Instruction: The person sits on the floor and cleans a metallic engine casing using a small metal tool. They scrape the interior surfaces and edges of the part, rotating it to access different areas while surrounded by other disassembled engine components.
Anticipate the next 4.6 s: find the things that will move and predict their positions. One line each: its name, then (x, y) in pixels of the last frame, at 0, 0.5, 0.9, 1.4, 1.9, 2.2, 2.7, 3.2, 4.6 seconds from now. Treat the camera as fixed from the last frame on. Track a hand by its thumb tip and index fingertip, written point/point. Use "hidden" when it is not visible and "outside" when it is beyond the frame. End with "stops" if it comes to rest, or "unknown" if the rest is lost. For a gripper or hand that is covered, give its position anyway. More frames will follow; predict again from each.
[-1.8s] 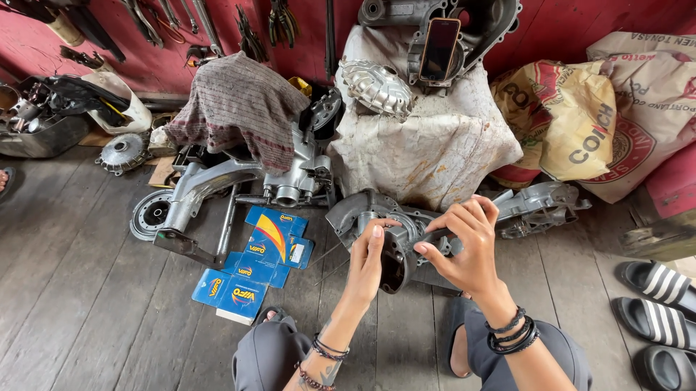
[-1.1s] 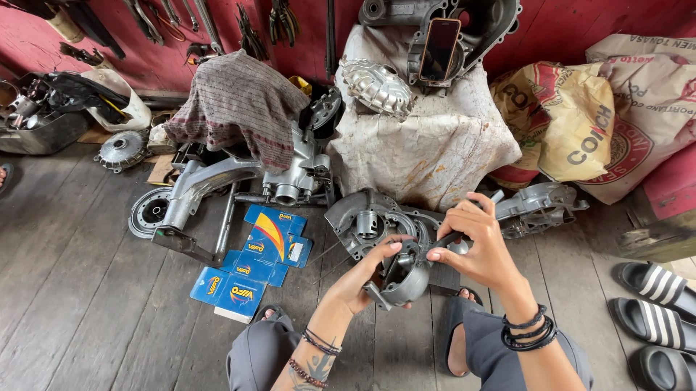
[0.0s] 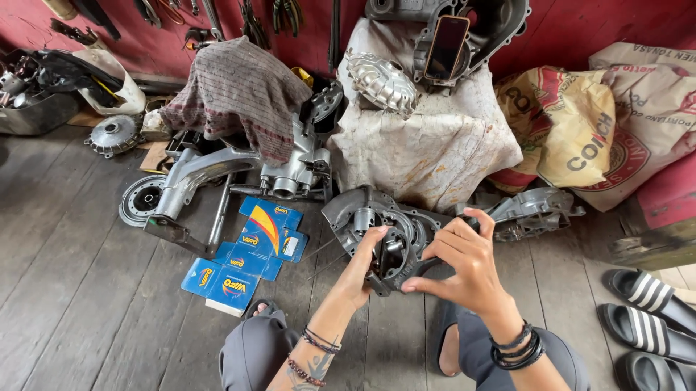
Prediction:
small domed silver engine cover: (389, 263) (390, 259) (388, 248) (385, 249) (385, 249) (383, 242) (359, 235) (367, 233) (376, 242)
slim dark long-handled scraping tool: (446, 250) (453, 242) (449, 241) (450, 244) (451, 243) (451, 240) (434, 253) (458, 237) (448, 251)
left hand: (385, 227)/(396, 231) (383, 225)/(389, 230) (378, 226)/(376, 226) (374, 226)/(376, 225) (372, 225)/(377, 226) (359, 224)/(366, 224) (327, 219)/(337, 208) (336, 213)/(349, 201) (358, 217)/(365, 204)
right hand: (398, 283)/(429, 263) (409, 262)/(439, 246) (391, 271)/(424, 256) (399, 264)/(432, 247) (404, 263)/(438, 249) (403, 249)/(430, 243) (382, 256)/(406, 256) (408, 236)/(431, 241) (400, 268)/(425, 252)

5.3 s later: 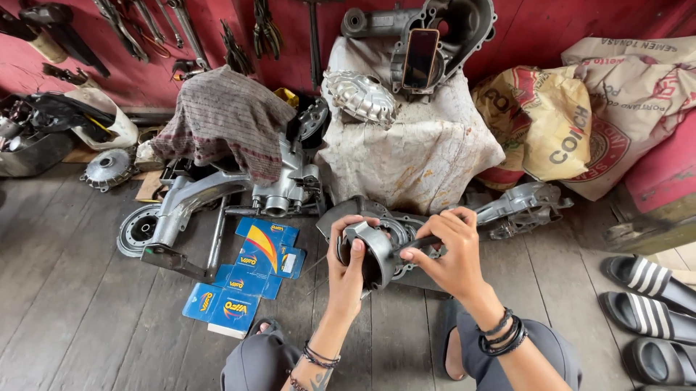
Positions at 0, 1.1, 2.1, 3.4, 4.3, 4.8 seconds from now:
small domed silver engine cover: (370, 255) (378, 260) (385, 280) (374, 282) (371, 277) (364, 272)
slim dark long-handled scraping tool: (446, 237) (442, 244) (440, 236) (427, 267) (425, 267) (425, 259)
left hand: (357, 237)/(362, 222) (373, 238)/(382, 226) (388, 243)/(401, 243) (389, 259)/(388, 258) (388, 255)/(383, 257) (378, 248)/(375, 249)
right hand: (398, 255)/(419, 244) (394, 265)/(416, 252) (398, 255)/(422, 249) (388, 326)/(407, 287) (379, 325)/(406, 294) (381, 316)/(405, 283)

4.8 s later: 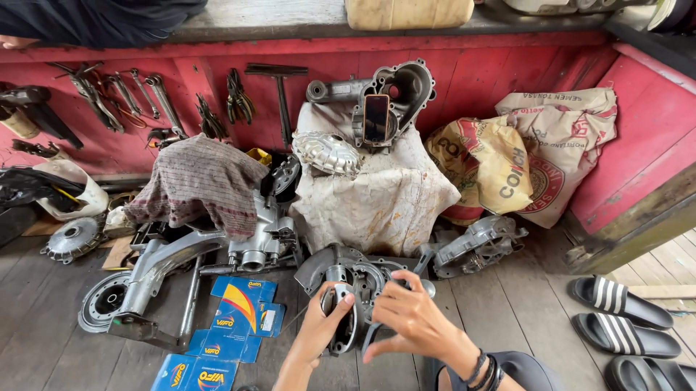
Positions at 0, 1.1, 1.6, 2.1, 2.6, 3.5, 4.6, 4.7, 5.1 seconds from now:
slim dark long-handled scraping tool: (396, 298) (407, 294) (409, 284) (401, 305) (400, 323) (403, 311) (398, 327) (398, 328) (402, 323)
left hand: (352, 293)/(350, 294) (362, 297)/(364, 300) (351, 288)/(362, 288) (331, 274)/(335, 276) (329, 273)/(339, 278) (326, 286)/(359, 288) (327, 285)/(344, 285) (327, 283)/(343, 286) (331, 287)/(353, 284)
right hand: (360, 360)/(380, 324) (369, 338)/(396, 305) (369, 313)/(384, 293) (366, 310)/(369, 303) (359, 329)/(366, 320) (369, 311)/(379, 306) (358, 331)/(367, 325) (358, 330)/(367, 325) (367, 316)/(376, 313)

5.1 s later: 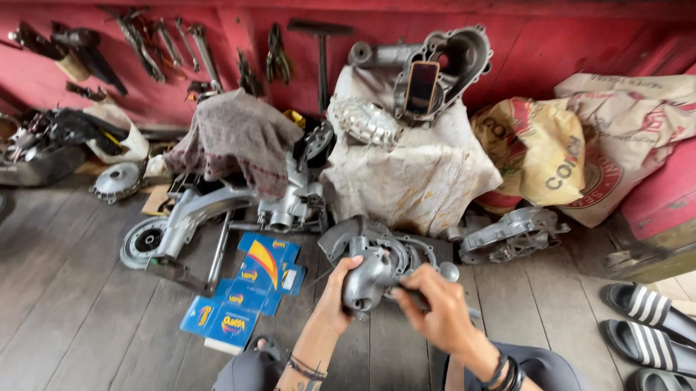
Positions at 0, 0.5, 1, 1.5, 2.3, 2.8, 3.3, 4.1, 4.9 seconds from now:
small domed silver engine cover: (367, 282) (365, 282) (363, 281) (363, 283) (366, 280) (366, 273) (369, 281) (380, 313) (375, 309)
slim dark long-handled scraping tool: (431, 303) (431, 304) (418, 316) (424, 310) (424, 308) (432, 301) (432, 292) (442, 279) (446, 278)
left hand: (361, 257)/(382, 258) (360, 258)/(374, 264) (357, 258)/(374, 263) (357, 260)/(373, 263) (364, 260)/(380, 254) (359, 254)/(358, 247) (363, 255)/(388, 251) (380, 285)/(406, 293) (372, 280)/(412, 288)
right hand: (396, 291)/(404, 289) (396, 294)/(408, 292) (384, 320)/(396, 312) (388, 314)/(398, 308) (387, 305)/(398, 301) (394, 292)/(404, 287) (403, 286)/(413, 285) (422, 304)/(413, 303) (428, 299)/(417, 298)

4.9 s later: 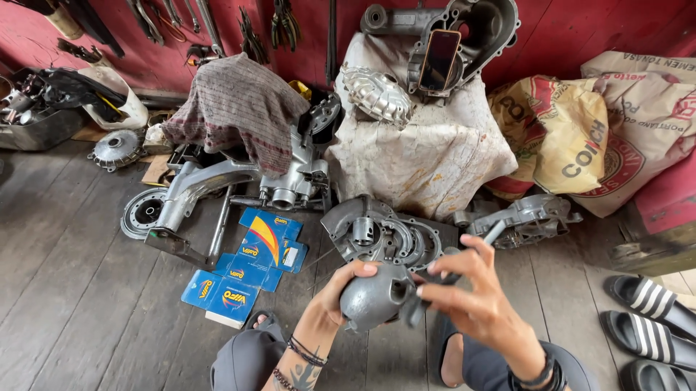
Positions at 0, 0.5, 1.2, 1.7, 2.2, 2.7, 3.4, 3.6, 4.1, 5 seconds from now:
small domed silver engine cover: (376, 296) (377, 300) (383, 277) (387, 273) (384, 268) (391, 276) (403, 283) (402, 281) (399, 280) (407, 288)
slim dark long-handled scraping tool: (454, 269) (463, 258) (467, 274) (457, 281) (451, 275) (456, 280) (460, 267) (461, 258) stops
left hand: (374, 267)/(415, 277) (378, 270)/(415, 278) (387, 274)/(400, 237) (396, 279)/(395, 233) (402, 276)/(394, 233) (401, 277)/(398, 238) (412, 279)/(415, 242) (410, 279)/(409, 235) (405, 275)/(396, 227) (414, 287)/(402, 231)
right hand: (432, 290)/(421, 289) (444, 282)/(430, 274) (431, 270)/(432, 261) (438, 277)/(430, 278) (418, 267)/(425, 260) (420, 271)/(427, 264) (433, 261)/(431, 256) (432, 257)/(428, 251) (439, 258)/(437, 253) (435, 255)/(433, 254)

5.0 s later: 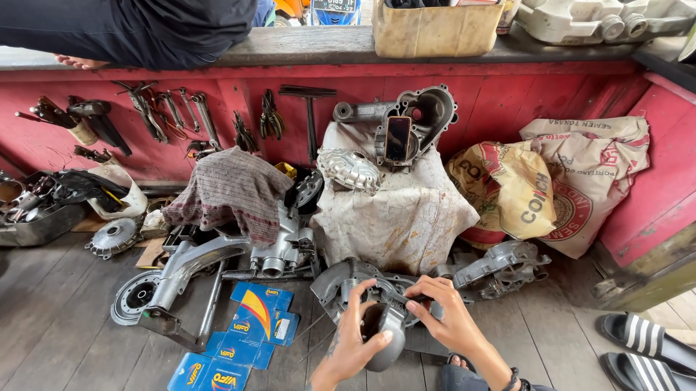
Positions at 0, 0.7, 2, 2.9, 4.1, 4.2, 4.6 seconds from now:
small domed silver engine cover: (384, 335) (374, 328) (358, 312) (355, 314) (341, 304) (340, 306) (360, 310)
slim dark long-handled scraping tool: (435, 300) (435, 303) (413, 323) (412, 329) (428, 311) (414, 328) (409, 330)
left hand: (389, 333)/(376, 282) (377, 319)/(366, 275) (352, 294)/(360, 282) (343, 287)/(361, 293) (325, 285)/(349, 281) (325, 287)/(342, 277) (347, 296)/(370, 300)
right hand: (407, 302)/(406, 302) (411, 302)/(411, 303) (386, 329)/(387, 323) (383, 326)/(387, 321) (392, 314)/(396, 309) (383, 336)/(387, 327) (377, 343)/(378, 333)

